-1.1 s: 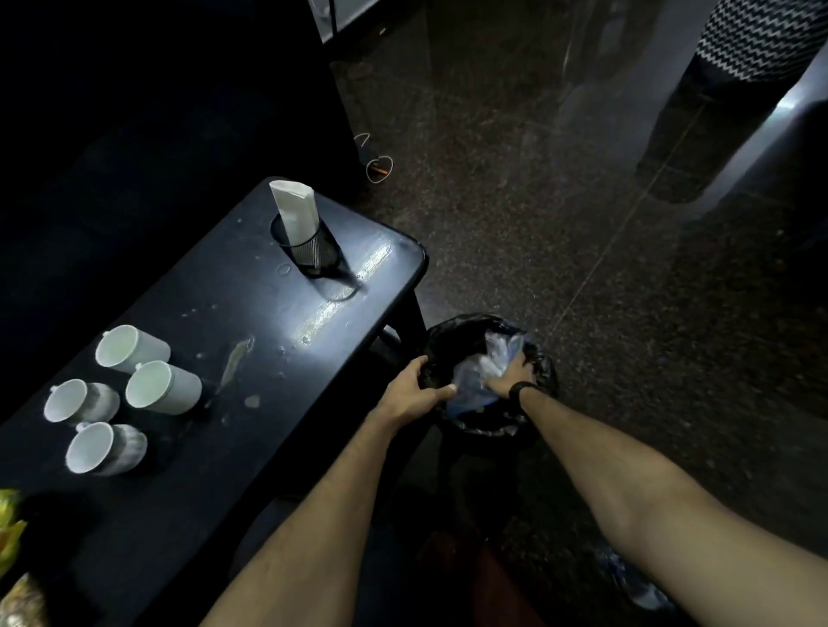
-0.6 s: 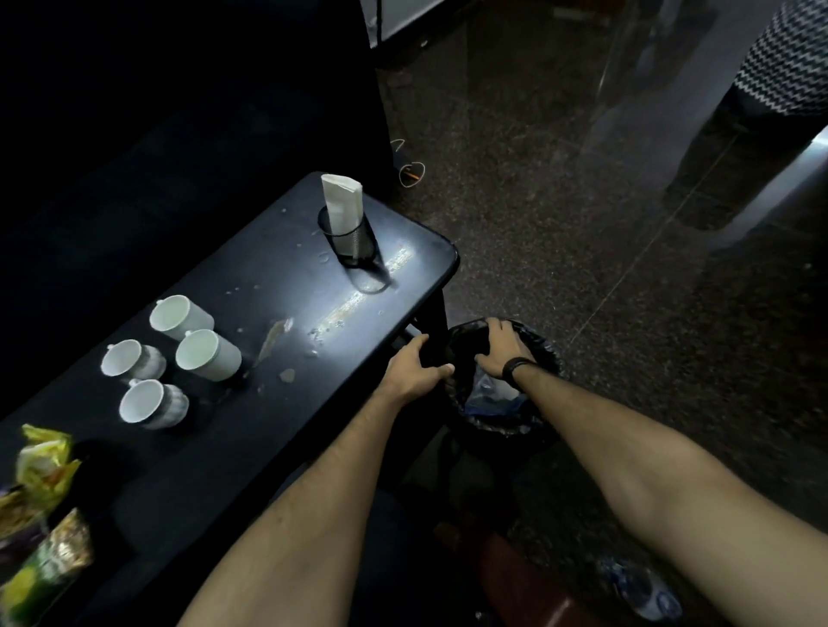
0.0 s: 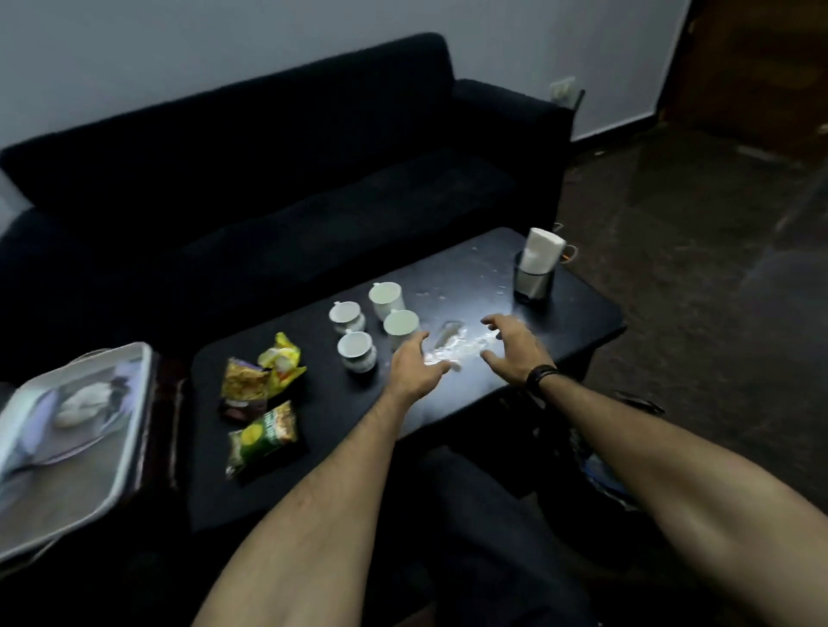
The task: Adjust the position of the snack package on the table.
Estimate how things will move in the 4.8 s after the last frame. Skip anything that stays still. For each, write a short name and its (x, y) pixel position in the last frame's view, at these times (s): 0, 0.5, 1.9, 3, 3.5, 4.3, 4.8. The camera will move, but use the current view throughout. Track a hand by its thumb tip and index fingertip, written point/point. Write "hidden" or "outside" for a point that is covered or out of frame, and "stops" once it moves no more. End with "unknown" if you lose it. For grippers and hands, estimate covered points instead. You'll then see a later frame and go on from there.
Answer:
yellow snack packet: (281, 362) (281, 362) (281, 359) (281, 343) (281, 342) (271, 337) (267, 339)
green snack packet: (263, 437) (263, 437) (267, 414) (265, 410) (262, 416) (268, 406) (285, 388)
orange and brown snack packet: (243, 388) (243, 388) (222, 385) stops
left hand: (450, 364)/(427, 334) (280, 419)/(256, 395) (271, 403)/(238, 392) (268, 397)/(233, 394) (254, 408)/(212, 384) (251, 409)/(217, 387) (233, 404)/(202, 389)
right hand: (484, 355)/(484, 323) (312, 397)/(311, 368) (277, 388)/(290, 357) (286, 364)/(316, 336) (268, 377)/(278, 343) (247, 367)/(265, 337) (261, 404)/(263, 370)

